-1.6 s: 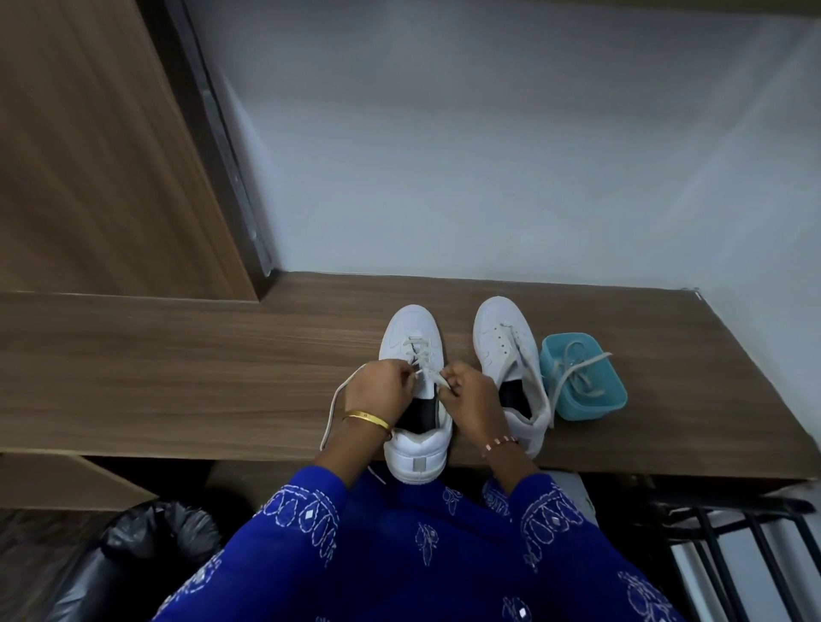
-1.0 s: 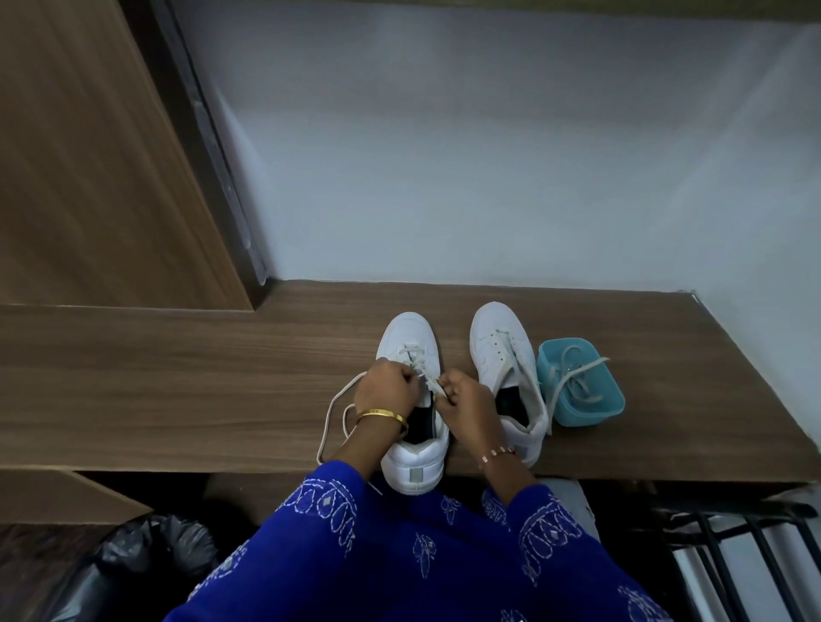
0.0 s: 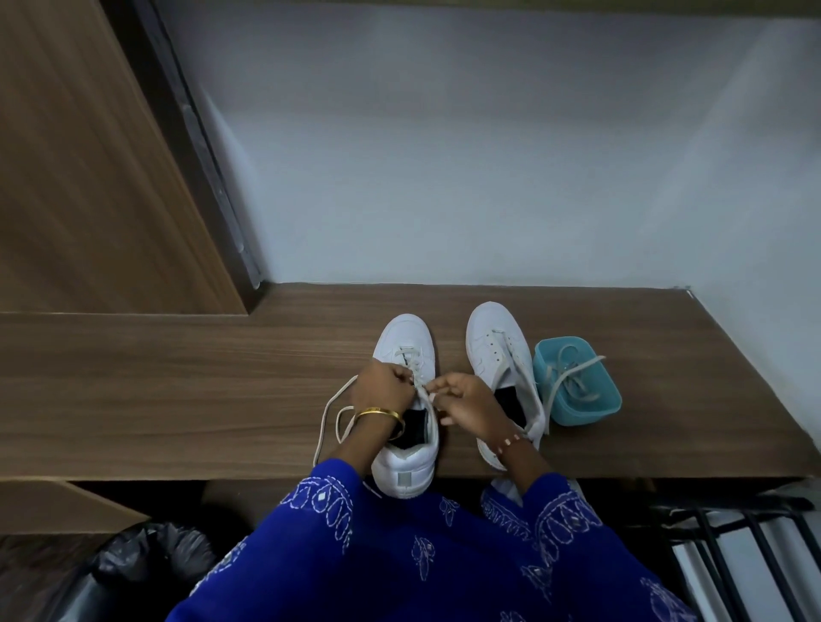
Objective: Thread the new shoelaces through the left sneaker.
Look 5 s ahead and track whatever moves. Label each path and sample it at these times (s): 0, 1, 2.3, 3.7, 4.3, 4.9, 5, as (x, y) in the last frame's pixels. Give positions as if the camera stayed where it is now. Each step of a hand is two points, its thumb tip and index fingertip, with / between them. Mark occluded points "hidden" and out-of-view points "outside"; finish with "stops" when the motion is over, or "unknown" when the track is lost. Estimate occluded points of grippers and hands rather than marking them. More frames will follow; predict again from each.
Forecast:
off-white shoelace: (410, 378) (419, 373) (430, 362) (405, 382) (397, 381) stops
left hand: (403, 382)/(412, 375) (391, 392)/(375, 379) (381, 394)/(370, 385) (378, 391)/(378, 388) (377, 395)/(382, 387) (379, 381)/(388, 385) (384, 381)/(387, 387)
right hand: (432, 396)/(425, 390) (426, 340)/(427, 353) (502, 304)/(497, 307) (415, 389)/(406, 385) (405, 389)/(400, 395) (395, 385)/(391, 392) (397, 385)/(392, 391)

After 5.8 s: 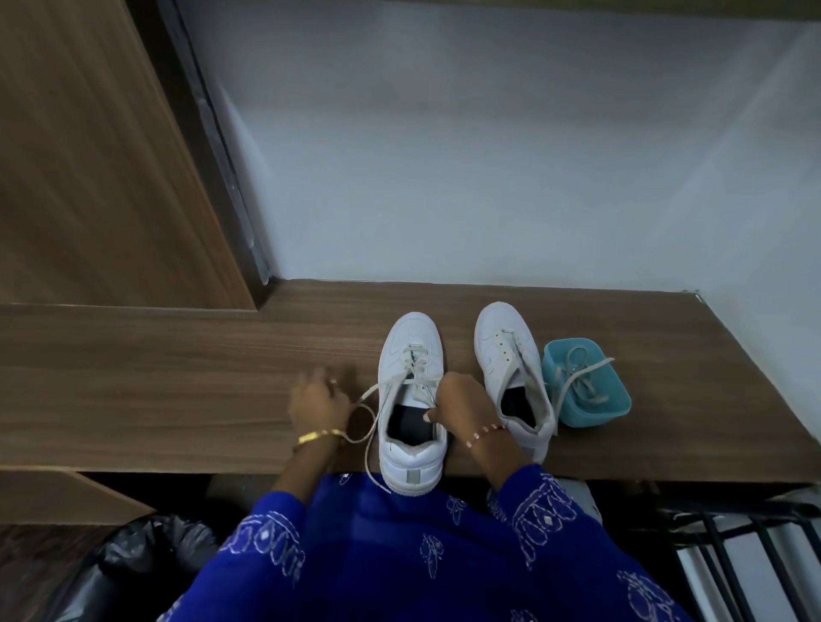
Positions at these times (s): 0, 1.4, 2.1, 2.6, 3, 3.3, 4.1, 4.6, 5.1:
off-white shoelace: (375, 395) (389, 386) (373, 413) (383, 393) (348, 386) (368, 376) (396, 365) (398, 376) (403, 385)
left hand: (330, 380)/(328, 376) (375, 379)/(382, 387) (347, 395)/(344, 412) (374, 381)/(377, 397) (339, 324)/(349, 337) (351, 323)/(357, 317) (392, 345)/(407, 365) (361, 353)/(364, 378) (397, 383)/(404, 395)
right hand: (428, 412)/(442, 400) (439, 405)/(443, 401) (440, 405)/(447, 402) (438, 403)/(445, 405) (431, 410)/(449, 417) (363, 404)/(370, 399) (409, 354)/(402, 370) (440, 366)/(432, 368) (431, 385)/(431, 374)

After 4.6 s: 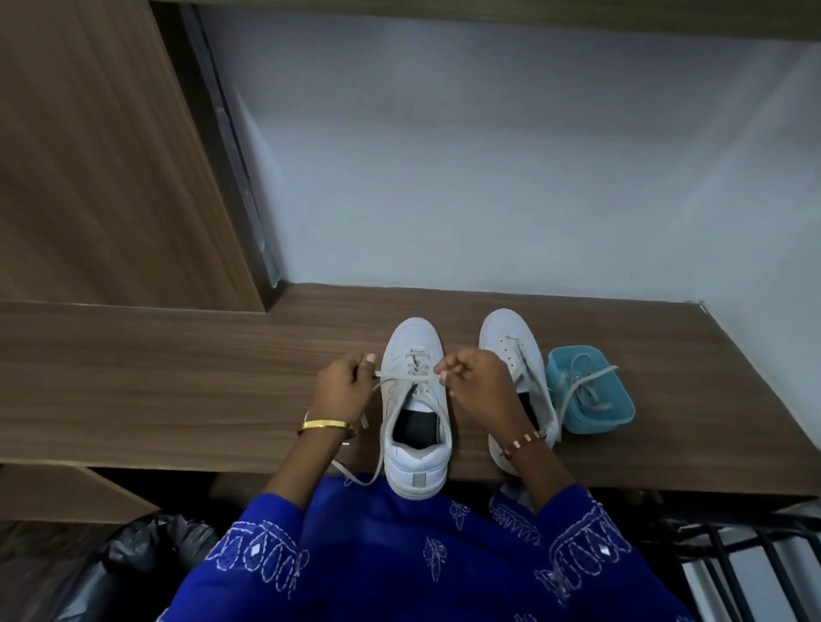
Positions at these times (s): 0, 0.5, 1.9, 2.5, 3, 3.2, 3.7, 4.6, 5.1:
off-white shoelace: (404, 378) (409, 387) (414, 380) (417, 383) (413, 385) (417, 388) (425, 378) (442, 374) (429, 387)
left hand: (368, 355)/(371, 380) (403, 385)/(409, 397) (419, 391)/(422, 388) (414, 392)/(422, 386) (410, 390)/(415, 377) (413, 393)/(421, 384) (411, 401)/(408, 379) (406, 419)/(394, 387) (398, 412)/(395, 396)
right hand: (446, 370)/(437, 371) (436, 388)/(436, 377) (445, 407)/(430, 388) (445, 405)/(432, 387) (441, 406)/(438, 398) (440, 402)/(440, 396) (461, 361)/(450, 366) (492, 315)/(485, 336) (439, 388)/(445, 402)

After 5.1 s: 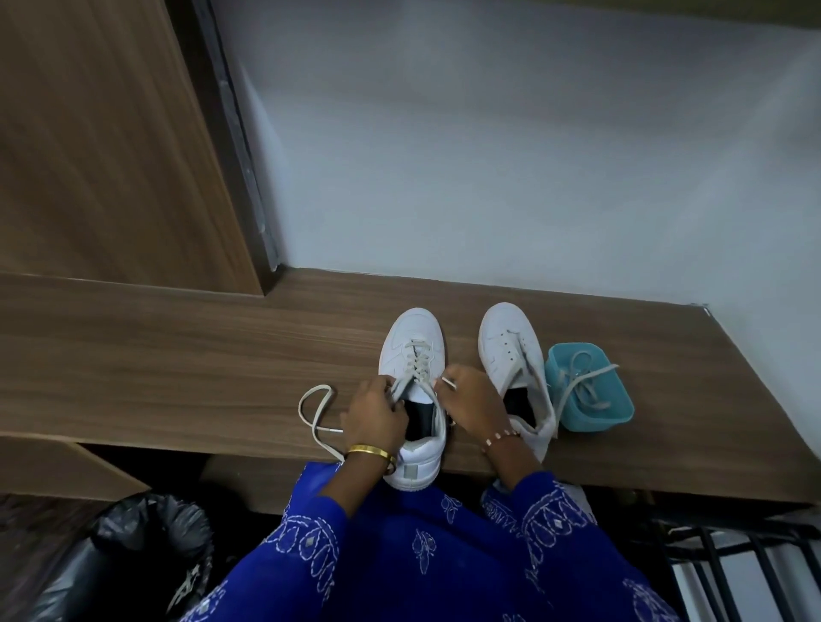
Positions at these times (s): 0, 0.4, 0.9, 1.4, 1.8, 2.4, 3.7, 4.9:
off-white shoelace: (426, 377) (424, 375) (420, 375) (416, 371) (415, 372) (427, 320) (426, 309) (416, 299)
left hand: (394, 401)/(392, 385) (396, 397)/(387, 377) (387, 401)/(391, 386) (386, 366)/(396, 368) (369, 363)/(384, 363) (405, 246)/(420, 254) (427, 246)/(433, 269) (413, 245)/(427, 254)
right hand: (437, 379)/(442, 393) (459, 369)/(459, 362) (441, 378)/(448, 408) (450, 377)/(446, 375) (454, 372)/(446, 371) (467, 215)/(454, 227) (451, 279)/(443, 298) (440, 255)/(439, 300)

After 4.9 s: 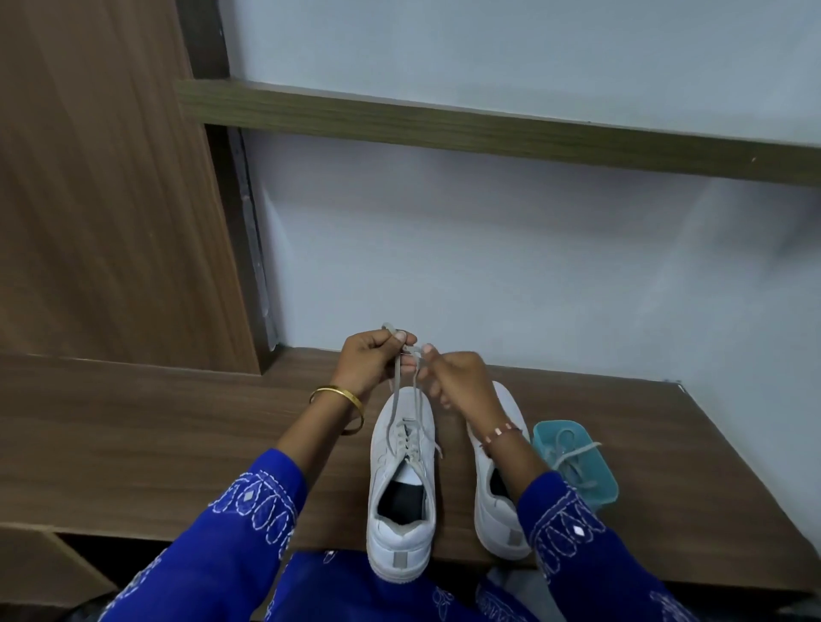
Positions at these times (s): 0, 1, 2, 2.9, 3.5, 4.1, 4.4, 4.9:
off-white shoelace: (405, 382) (398, 452) (398, 461) (405, 439) (404, 418) (407, 417) (402, 421) (400, 421)
left hand: (403, 335)/(415, 343) (285, 401)/(287, 416) (380, 455)/(376, 465) (371, 393)/(379, 409) (400, 400)/(419, 408) (414, 398)/(426, 408) (405, 389)/(417, 400) (399, 386)/(412, 389)
right hand: (427, 343)/(426, 383) (486, 419)/(501, 432) (418, 459)/(423, 472) (440, 388)/(435, 404) (402, 377)/(404, 382) (398, 370)/(406, 377) (410, 432)/(407, 429) (399, 440)/(410, 448)

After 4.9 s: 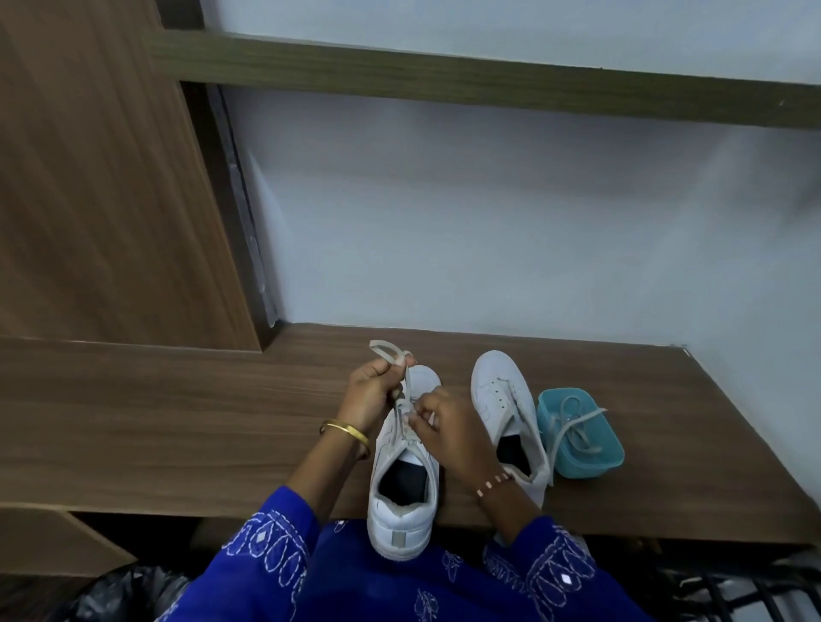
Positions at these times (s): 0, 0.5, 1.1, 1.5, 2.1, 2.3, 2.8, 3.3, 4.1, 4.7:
off-white shoelace: (405, 394) (411, 388) (417, 394) (410, 387) (411, 393) (408, 397) (405, 409) (406, 411) (413, 420) (408, 440)
left hand: (403, 358)/(417, 361) (413, 368)/(424, 379) (430, 382)/(445, 388) (410, 374)/(421, 386) (404, 380)/(411, 400) (400, 376)/(417, 381) (407, 397)/(421, 397) (400, 399)/(419, 399) (335, 433)/(358, 438) (322, 459)/(337, 466)
right hand: (405, 413)/(416, 420) (435, 373)/(427, 363) (393, 355)/(397, 357) (418, 368)/(418, 373) (445, 369)/(443, 370) (432, 392)/(433, 389) (414, 409)/(418, 420) (418, 388)/(408, 396) (472, 388)/(476, 401) (450, 412)/(458, 427)

